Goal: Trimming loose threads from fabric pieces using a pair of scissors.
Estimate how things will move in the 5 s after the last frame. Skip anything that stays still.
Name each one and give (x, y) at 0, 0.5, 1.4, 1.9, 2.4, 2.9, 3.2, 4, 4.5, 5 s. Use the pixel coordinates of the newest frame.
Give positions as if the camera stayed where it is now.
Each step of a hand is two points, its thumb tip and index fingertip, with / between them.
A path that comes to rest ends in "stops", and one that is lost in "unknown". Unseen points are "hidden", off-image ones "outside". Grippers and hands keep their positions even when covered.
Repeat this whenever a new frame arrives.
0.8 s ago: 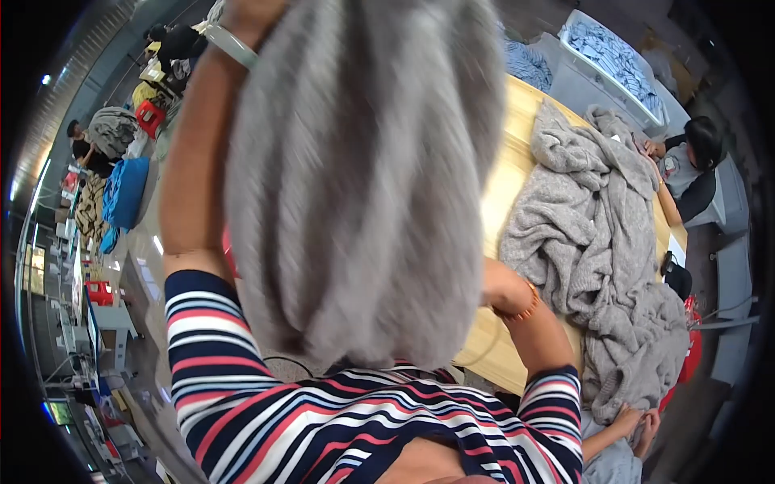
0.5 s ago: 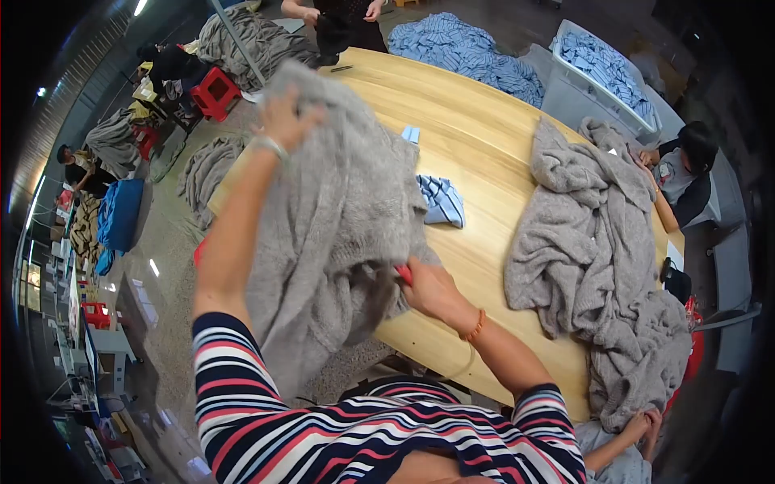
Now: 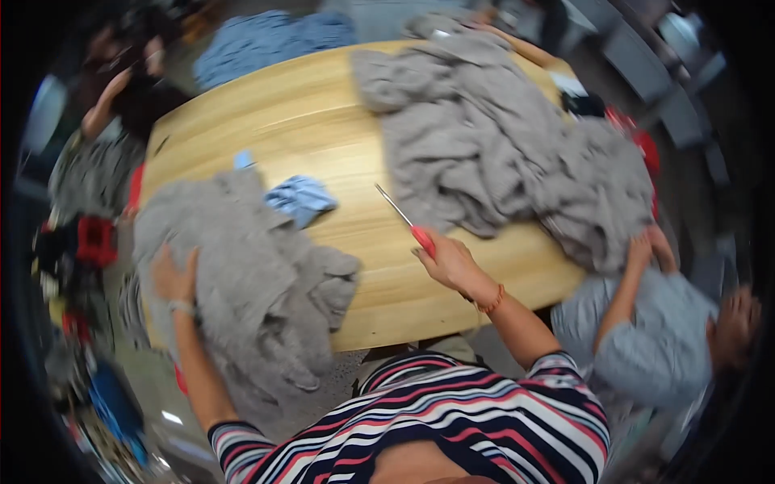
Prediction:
gray knit sweater: (248, 284) (246, 265) stops
red-handled scissors: (414, 230) (527, 202) (487, 200) (512, 185) (546, 212) (539, 214) (492, 244) (494, 252) (506, 243) (497, 249)
gray knit sweater: (430, 169) (430, 169) (375, 204) (377, 193) (395, 182) stops
gray knit sweater: (503, 103) (503, 103) (503, 103) (503, 103) (485, 139) (451, 158) (453, 168) (465, 154) (468, 145) (455, 148)
left hand: (194, 252)/(164, 242) (444, 200)/(444, 150) (392, 270)/(390, 254) (411, 277)/(413, 269) (511, 223)/(506, 197) (400, 194)/(393, 178) (423, 212)/(426, 206) (436, 220)/(438, 218) (462, 203)/(446, 169) (430, 180)/(431, 180)
right hand: (419, 252)/(420, 231) (525, 215)/(524, 201) (486, 212)/(486, 198) (504, 197)/(511, 184) (537, 221)/(541, 211) (534, 231)/(536, 213) (496, 261)/(494, 239) (502, 275)/(503, 257) (510, 261)/(512, 243) (502, 268)/(502, 253)

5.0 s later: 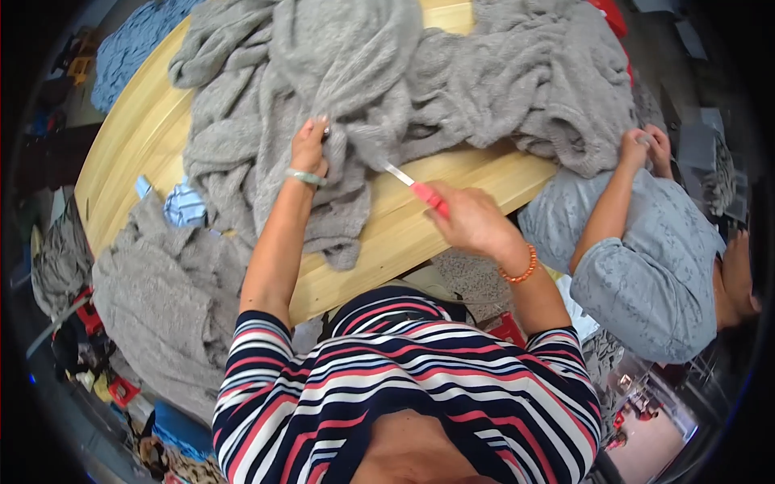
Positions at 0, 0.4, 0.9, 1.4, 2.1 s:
red-handled scissors: (420, 191) (436, 193) (427, 225) (481, 147) (470, 157)
gray knit sweater: (345, 67) (357, 72) (361, 72) (212, 83) (276, 98)
left hand: (327, 116)/(330, 113) (361, 169)/(349, 149) (329, 117)/(344, 112) (109, 236)/(102, 178) (372, 168)/(376, 142)
right hand: (430, 217)/(428, 193) (445, 218)/(444, 193) (440, 243)/(438, 219) (472, 172)/(474, 145) (463, 178)/(465, 153)

